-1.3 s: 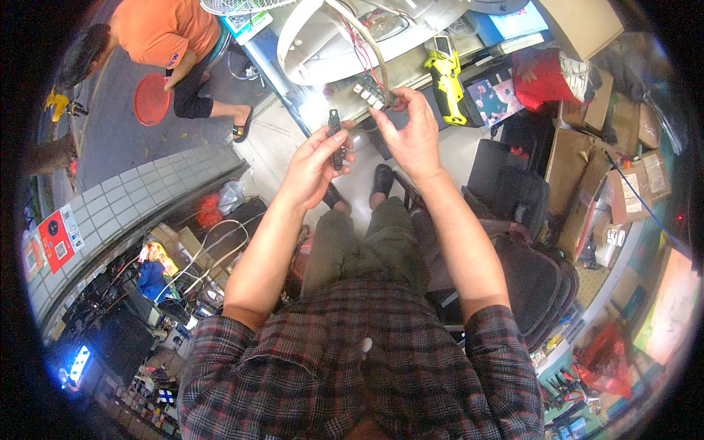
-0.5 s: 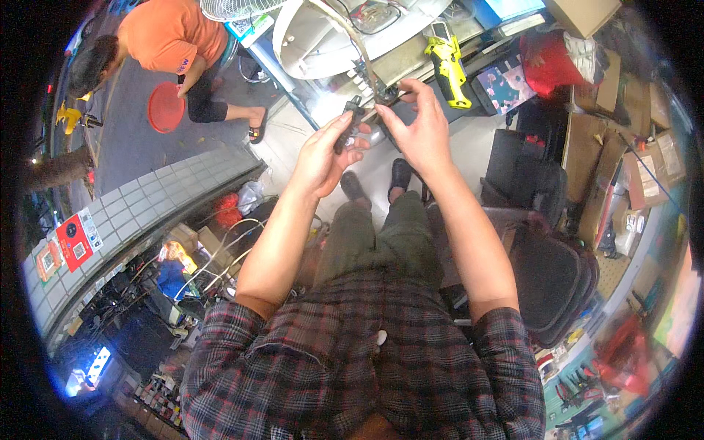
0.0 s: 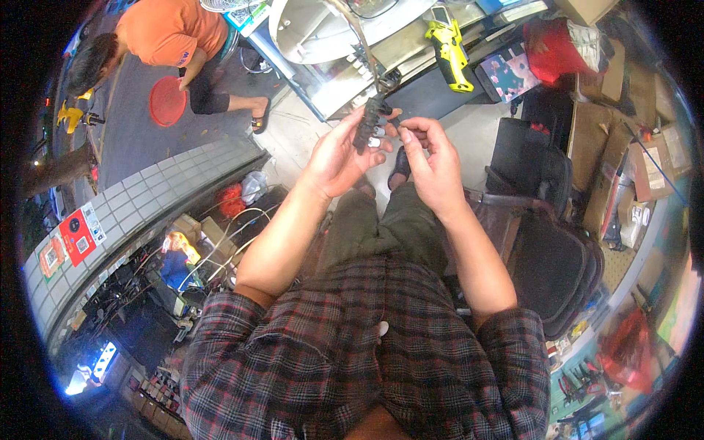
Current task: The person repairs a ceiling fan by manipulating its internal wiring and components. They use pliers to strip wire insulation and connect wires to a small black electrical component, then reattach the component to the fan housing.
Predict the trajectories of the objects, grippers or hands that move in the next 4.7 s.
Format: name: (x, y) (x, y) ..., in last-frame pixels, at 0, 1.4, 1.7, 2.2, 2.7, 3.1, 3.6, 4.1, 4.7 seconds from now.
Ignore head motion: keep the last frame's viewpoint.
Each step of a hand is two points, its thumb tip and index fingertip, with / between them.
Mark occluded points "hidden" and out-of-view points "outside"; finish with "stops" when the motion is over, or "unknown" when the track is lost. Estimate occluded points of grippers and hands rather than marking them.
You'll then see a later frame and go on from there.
black switch block with grey and white buttons: (372, 124) (392, 112) (398, 116) (418, 108) (420, 71) (388, 25) (372, 19) (368, 17) (368, 15)
left hand: (357, 108)/(391, 111) (378, 92)/(408, 105) (386, 92)/(413, 107) (394, 97)/(421, 97) (399, 89)/(412, 83) (249, 78)/(257, 69) (288, 21)/(306, 17) (305, 13)/(320, 10) (311, 18)/(324, 14)
right hand: (405, 135)/(406, 126) (408, 150)/(410, 141) (413, 155)/(416, 147) (427, 135)/(425, 129) (425, 78)/(420, 77) (389, 25)/(389, 27) (372, 19)/(373, 22) (367, 13)/(370, 20) (365, 16)/(368, 21)

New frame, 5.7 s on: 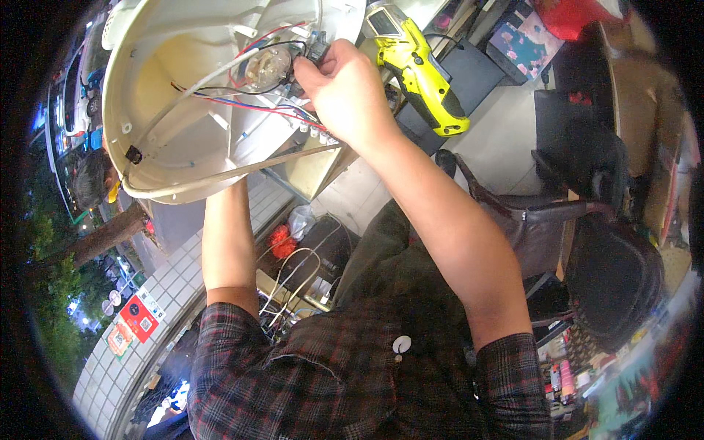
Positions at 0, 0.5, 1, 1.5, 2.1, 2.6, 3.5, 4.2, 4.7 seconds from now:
black switch block with grey and white buttons: (308, 60) (308, 58) (312, 63) (308, 64) (301, 63) (303, 64) (324, 58) (310, 49) (332, 41)
wired switch block with white buttons: (318, 131) (307, 126) (305, 124) (312, 127) (311, 126) (318, 128) (329, 122) (335, 115) (354, 101)
white electric fan with open base: (231, 88) (229, 79) (235, 72) (228, 87) (226, 93) (227, 93) (282, 98) (284, 45) (309, 20)
left hand: (239, 96)/(253, 78) (238, 102)/(249, 84) (248, 98)/(256, 80) (256, 96)/(264, 78) (254, 97)/(261, 80) (251, 97)/(257, 81) (276, 103)/(272, 84) (281, 110)/(277, 89) (265, 81)/(295, 65)
right hand: (296, 65)/(315, 73) (296, 62)/(319, 68) (298, 63)/(320, 70) (306, 64)/(305, 61) (299, 64)/(305, 63) (302, 62)/(305, 56) (317, 44)/(326, 43) (312, 40)/(321, 47) (327, 34)/(333, 34)

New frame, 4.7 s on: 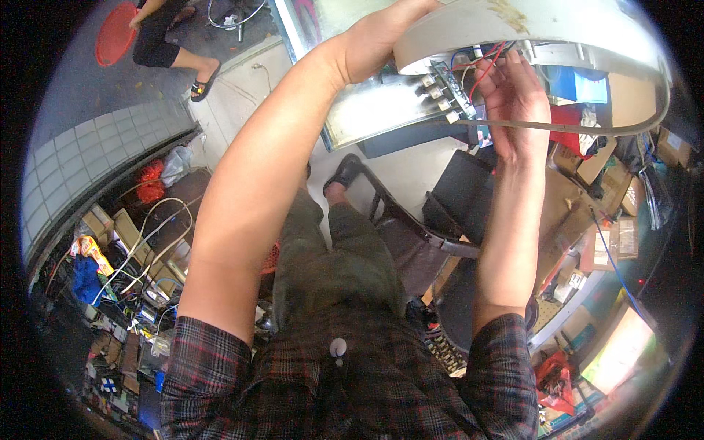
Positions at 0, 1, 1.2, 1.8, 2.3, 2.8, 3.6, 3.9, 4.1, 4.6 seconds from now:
black switch block with grey and white buttons: (502, 55) (476, 43) (476, 43) (477, 40) (472, 42) (475, 43) (513, 118) (505, 176) (484, 211) (465, 222)
wired switch block with white buttons: (448, 92) (387, 84) (372, 82) (351, 80) (353, 87) (351, 80) (376, 96) (460, 110) stops
white electric fan with open base: (526, 42) outside outside outside outside outside outside (521, 43) stops
left hand: (428, 8)/(452, 27) outside (390, 0)/outside (381, 3)/outside (377, 4)/(385, 1) (383, 4)/(392, 3) (237, 23)/(249, 11) (456, 209)/(466, 151) (471, 198)/(465, 181) (453, 207)/(466, 204)
right hand: (514, 55)/(502, 51) (502, 47)/(476, 38) (496, 44)/(473, 38) (488, 47)/(467, 44) (488, 49)/(463, 43) (475, 54)/(462, 55) (506, 127)/(504, 121) (504, 198)/(496, 185) (497, 231)/(489, 208) (458, 254)/(458, 230)

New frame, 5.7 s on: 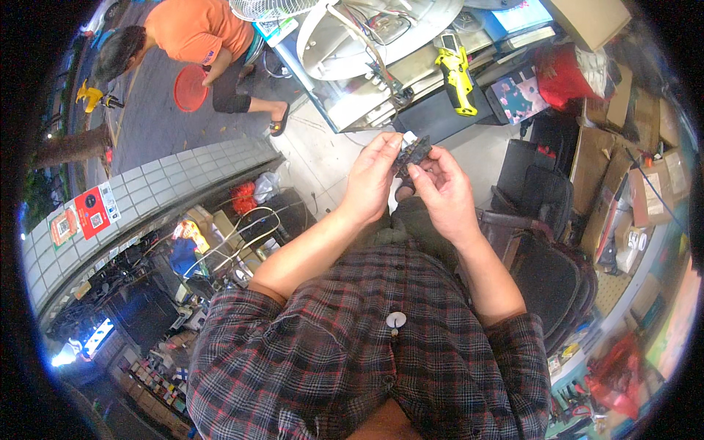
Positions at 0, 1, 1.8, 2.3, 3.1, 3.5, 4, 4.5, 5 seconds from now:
black switch block with grey and white buttons: (410, 153) (335, 223) (346, 316) (336, 322) (301, 317) (298, 322) stops
black switch block with pink buttons: hidden hidden hidden (306, 310) (282, 325) (290, 318) (291, 311) (292, 314) (293, 320)
left hand: (393, 141)/(408, 140) (334, 228)/(325, 215) (338, 323)/(339, 314) (334, 326)/(333, 323) (302, 317)/(294, 317) (284, 326)/(283, 313) (288, 321)/(285, 309) (289, 325)/(277, 317) (292, 328)/(271, 326)
right hand: (411, 170)/(414, 151) (343, 224)/(341, 214) (316, 310)/(313, 304) (310, 316)/(301, 304) (272, 317)/(284, 329) (278, 316)/(291, 322) (278, 304)/(291, 309) stops

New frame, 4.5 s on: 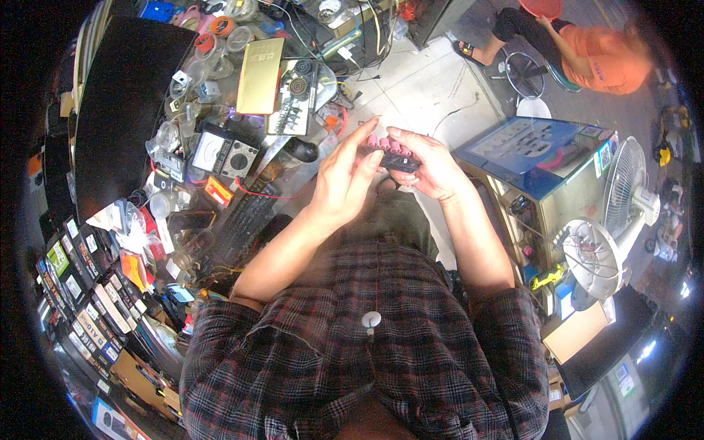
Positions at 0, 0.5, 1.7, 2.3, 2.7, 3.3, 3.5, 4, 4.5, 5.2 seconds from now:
black switch block with pink buttons: (389, 155) (386, 161) (382, 150) (385, 151) (383, 147) (384, 147) (384, 147) (380, 147) (320, 143) (280, 111)
left hand: (377, 155)/(370, 120) (389, 172)/(372, 121) (364, 140)/(365, 117) (362, 141)/(367, 120) (375, 145)/(375, 134) (383, 149)/(382, 144) (379, 146)/(383, 140) (363, 144)/(376, 139) (315, 141)/(308, 125) (265, 96)/(257, 82)
right hand: (397, 129)/(386, 147) (393, 130)/(383, 149) (393, 126)/(382, 149) (397, 127)/(384, 149) (399, 125)/(388, 147) (401, 126)/(385, 144) (400, 126)/(383, 144) (395, 129)/(381, 144) (376, 147)/(379, 161) (468, 193)/(461, 196)

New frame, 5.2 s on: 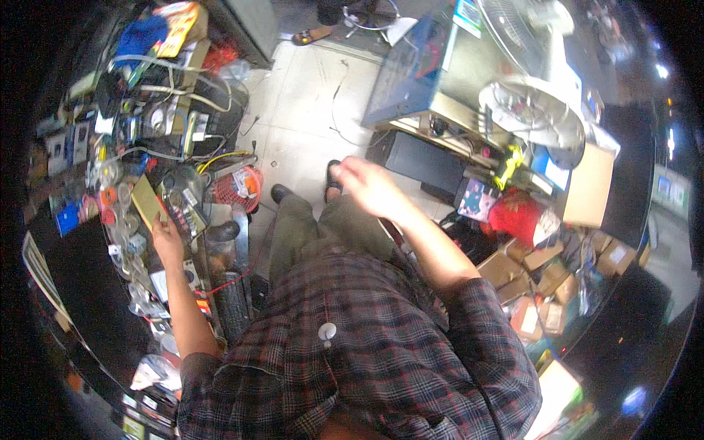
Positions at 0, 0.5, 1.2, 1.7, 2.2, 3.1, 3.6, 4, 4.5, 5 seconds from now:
wired switch block with white buttons: hidden (485, 122) (481, 132) (480, 126) (485, 128) (487, 134) (487, 140) (488, 138) (493, 139) (495, 137)
black switch block with pink buttons: (183, 220) (198, 218) hidden hidden hidden hidden hidden hidden hidden hidden
left hand: (167, 218)/(156, 212) (265, 169)/(260, 146) (480, 117)/(474, 122) (475, 126)/(476, 115) (480, 127)/(482, 119) (481, 127)/(484, 124) (500, 134)/(485, 142) (499, 131)/(488, 140) (504, 132)/(494, 132) (500, 130)/(492, 131)
right hand: (335, 171)/(341, 175) (497, 140)/(497, 137) (497, 139)/(487, 133) (477, 153)/(469, 147) (484, 142)/(485, 136) (487, 136)/(491, 138) (489, 140)/(483, 138) (489, 137)/(482, 136) (494, 143)/(489, 136) (491, 143)/(487, 131)

